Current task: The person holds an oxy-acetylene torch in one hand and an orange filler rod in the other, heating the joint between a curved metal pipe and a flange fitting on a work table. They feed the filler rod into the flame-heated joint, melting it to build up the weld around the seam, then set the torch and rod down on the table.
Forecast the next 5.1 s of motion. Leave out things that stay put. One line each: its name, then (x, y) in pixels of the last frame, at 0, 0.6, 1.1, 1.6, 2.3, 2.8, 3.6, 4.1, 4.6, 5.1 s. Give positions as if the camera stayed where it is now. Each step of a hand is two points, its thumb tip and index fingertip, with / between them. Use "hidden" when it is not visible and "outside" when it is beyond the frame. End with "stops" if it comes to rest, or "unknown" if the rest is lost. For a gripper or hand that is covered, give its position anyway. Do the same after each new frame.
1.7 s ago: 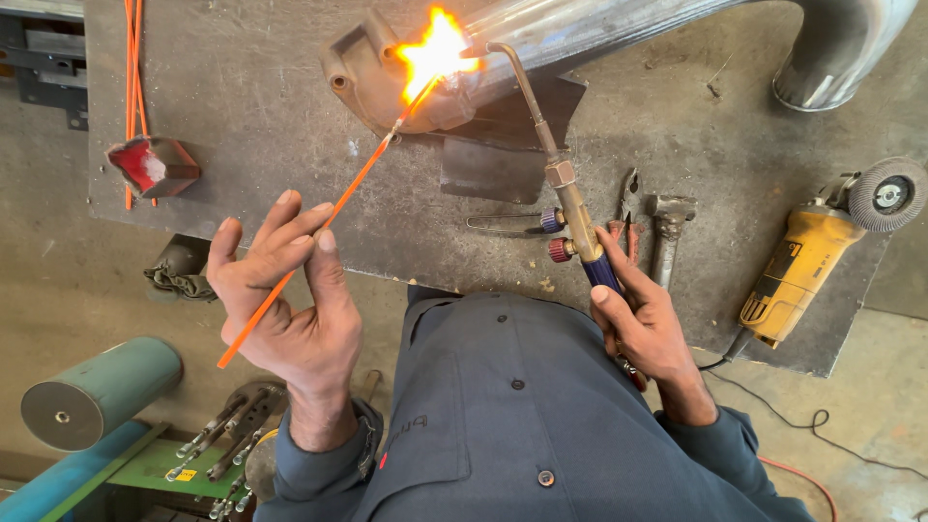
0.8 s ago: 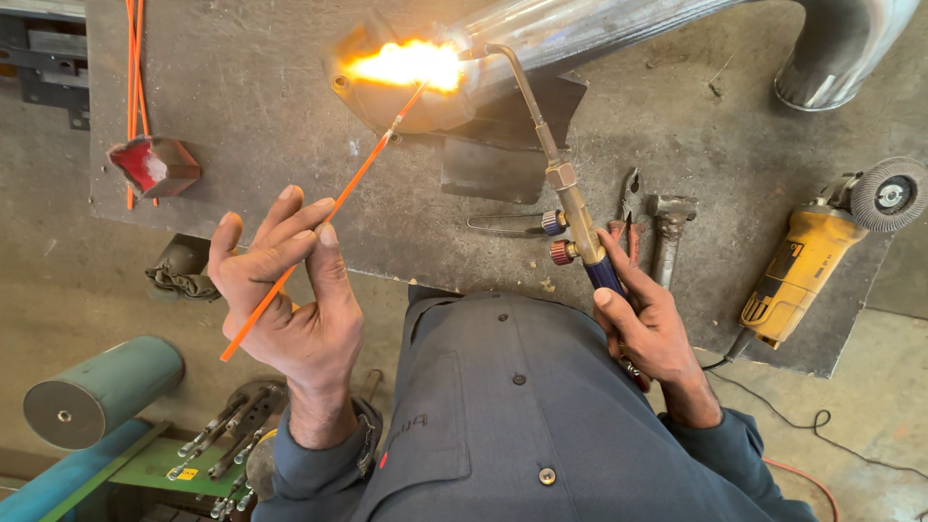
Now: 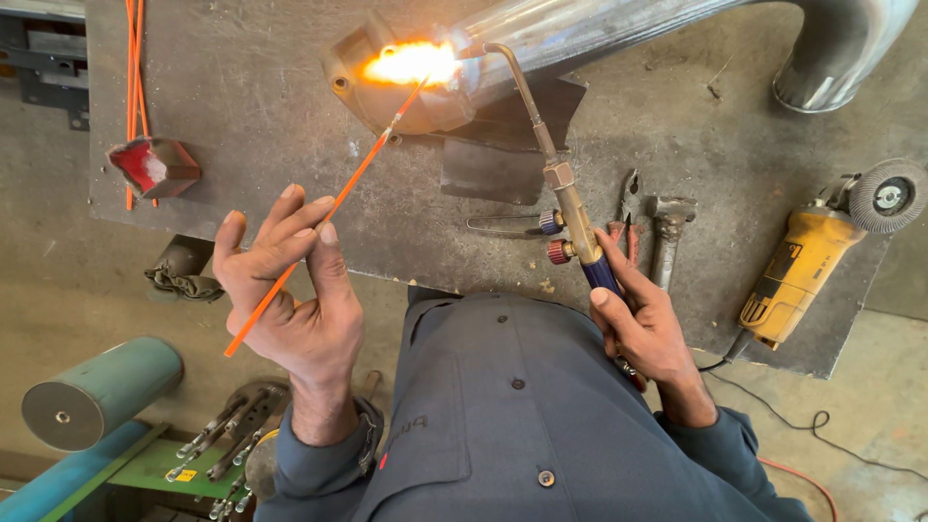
orange filler rod: (328, 216) (330, 212) (325, 211) (328, 209) (332, 213) (332, 213) (324, 205) (330, 191) stops
left hand: (325, 226)/(300, 238) (329, 223)/(306, 231) (318, 229)/(292, 238) (326, 221)/(301, 230) (332, 224)/(311, 233) (330, 221)/(309, 233) (322, 218)/(293, 227) (330, 202)/(303, 210) (334, 199)/(313, 210) (336, 196)/(315, 206)

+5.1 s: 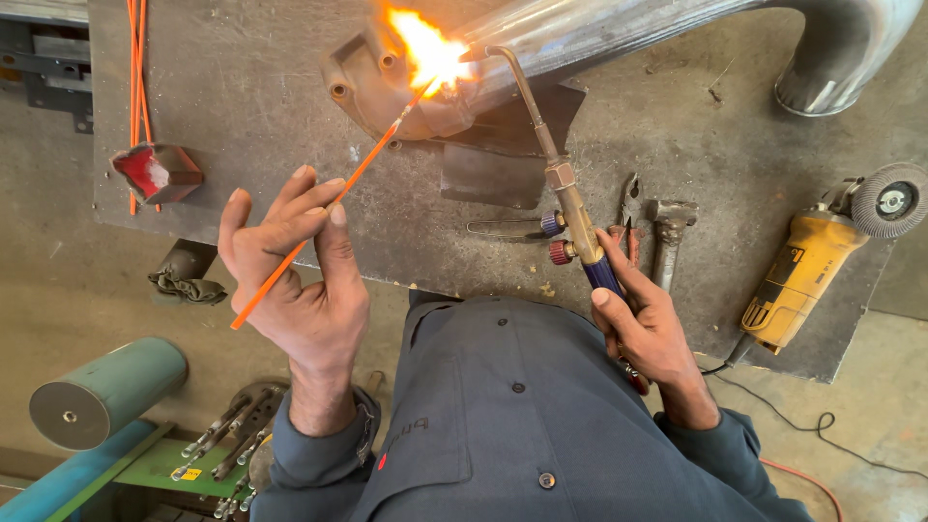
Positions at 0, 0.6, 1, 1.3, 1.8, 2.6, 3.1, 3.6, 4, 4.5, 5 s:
left hand: (335, 208)/(315, 219) (319, 214)/(292, 228) (326, 211)/(302, 222) (332, 208)/(311, 219) (334, 205)/(315, 216) (336, 205)/(316, 216) (326, 220)/(302, 229) (335, 218)/(315, 230) (337, 212)/(317, 223) (338, 210)/(320, 218) (338, 204)/(320, 215)

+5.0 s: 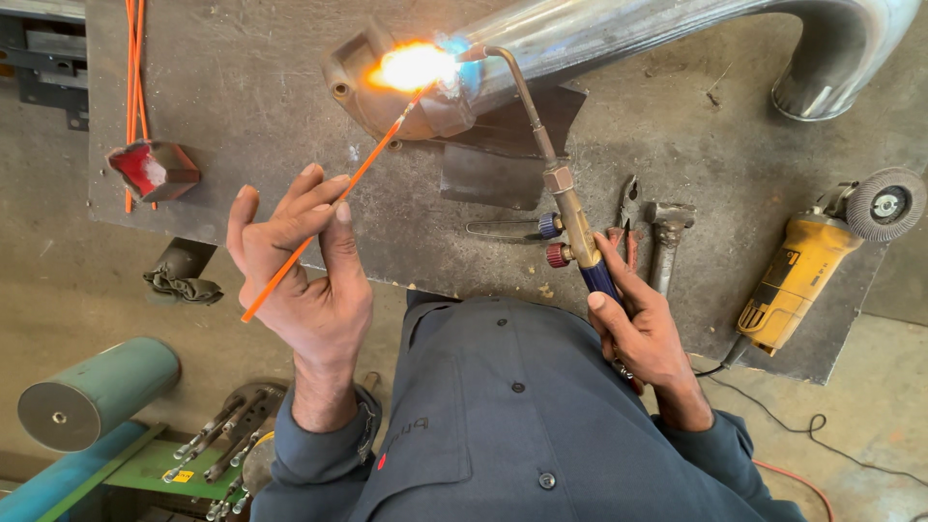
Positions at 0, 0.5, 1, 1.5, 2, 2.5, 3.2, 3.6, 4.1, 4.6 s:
orange filler rod: (338, 202) (336, 196) (340, 189) (331, 193) (336, 188) (338, 189) (339, 180) (340, 178) (340, 165) (342, 162)
left hand: (340, 205)/(322, 215) (340, 196)/(326, 209) (343, 190)/(326, 203) (328, 202)/(301, 212) (331, 201)/(313, 211) (338, 198)/(319, 205) (340, 186)/(325, 195) (333, 196)/(302, 203) (332, 183)/(312, 196) (339, 169)/(326, 181)

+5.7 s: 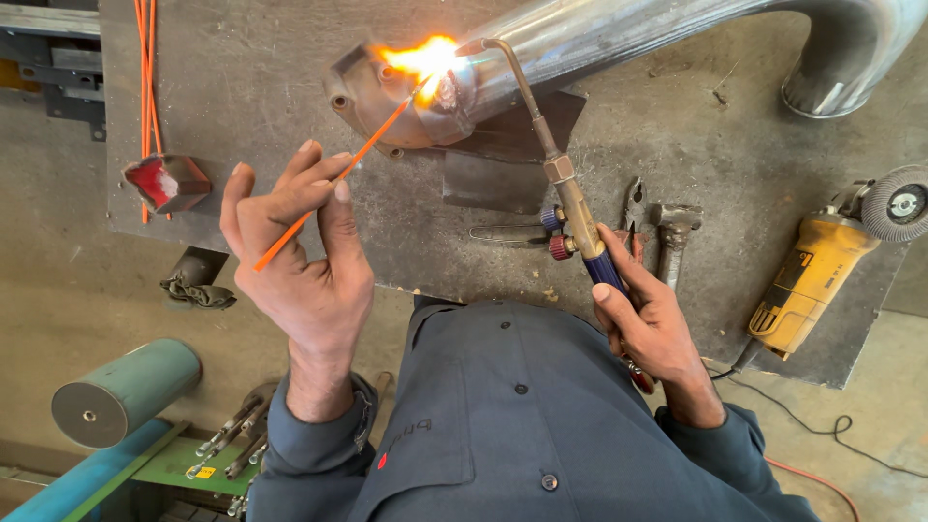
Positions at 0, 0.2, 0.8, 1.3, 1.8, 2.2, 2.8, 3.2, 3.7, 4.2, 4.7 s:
brass welding torch with blue handle: (576, 209) (578, 205) (572, 207) (573, 207) (577, 203) (571, 205) (579, 205) (588, 221) (585, 229) stops
orange filler rod: (344, 173) (341, 171) (340, 168) (341, 167) (338, 165) (340, 161) (336, 163) (298, 227) (307, 240) (322, 239) (334, 229)
left hand: (338, 182)/(324, 195) (334, 184)/(321, 196) (336, 175)/(322, 193) (337, 173)/(323, 187) (329, 177)/(316, 193) (333, 169)/(320, 188) (330, 177)/(312, 189) (290, 237)/(257, 253) (286, 268)/(269, 277) (296, 281)/(272, 289) (299, 275)/(267, 290)
right hand: (598, 291)/(602, 230) (598, 288)/(602, 228) (593, 287)/(598, 227) (595, 287)/(598, 229) (597, 285)/(601, 225) (592, 286)/(597, 226) (597, 289)/(602, 228) (603, 303)/(610, 238) (601, 310)/(608, 248) stops

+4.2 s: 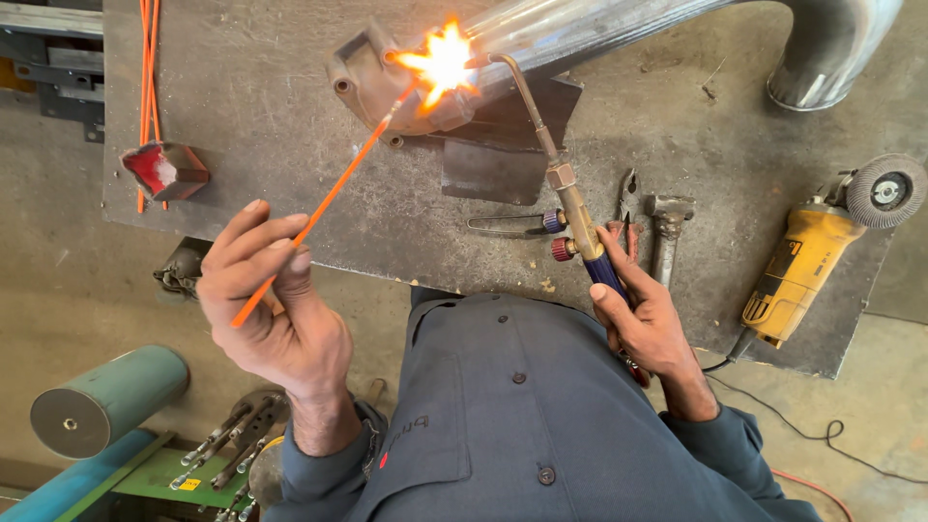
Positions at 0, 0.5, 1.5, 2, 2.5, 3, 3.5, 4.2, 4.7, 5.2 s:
orange filler rod: (326, 203) (339, 194) (362, 201) (356, 196) (350, 188) (360, 177) (363, 174) (364, 173) (364, 173) (360, 167)
left hand: (300, 244)/(276, 251) (303, 239)/(271, 252) (320, 245)/(288, 265) (320, 242)/(288, 259) (319, 233)/(291, 256) (325, 226)/(297, 239) (335, 214)/(308, 228) (341, 209)/(315, 218) (343, 205)/(320, 215) (335, 208)/(308, 218)

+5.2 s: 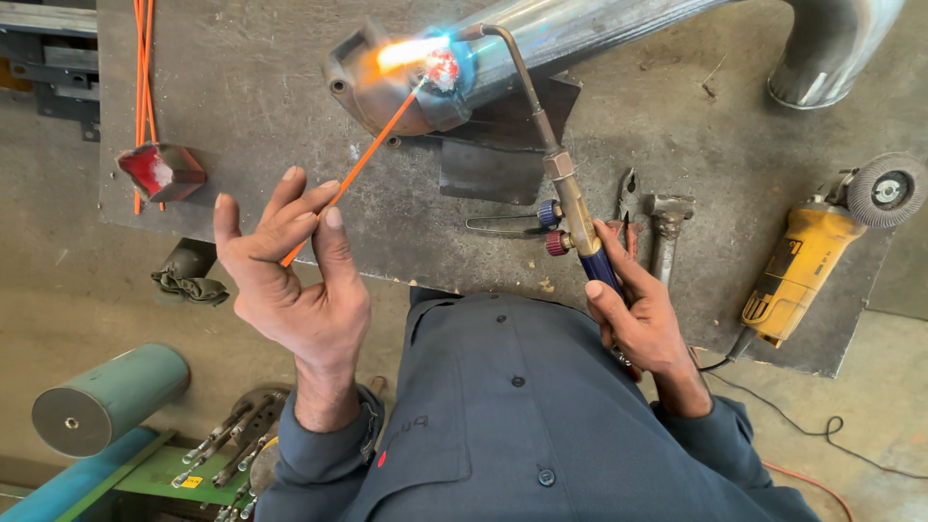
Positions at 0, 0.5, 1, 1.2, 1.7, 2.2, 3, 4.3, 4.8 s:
orange filler rod: (355, 170) (356, 167) (362, 163) (360, 162) (355, 156) (357, 147) (364, 145) (361, 134) (360, 132)
left hand: (330, 211)/(302, 222) (331, 207)/(304, 217) (341, 197)/(318, 209) (343, 194)/(321, 206) (331, 195)/(307, 206) (334, 188)/(310, 197) (343, 177)/(323, 188) (342, 165)/(320, 176) (342, 163)/(323, 170)

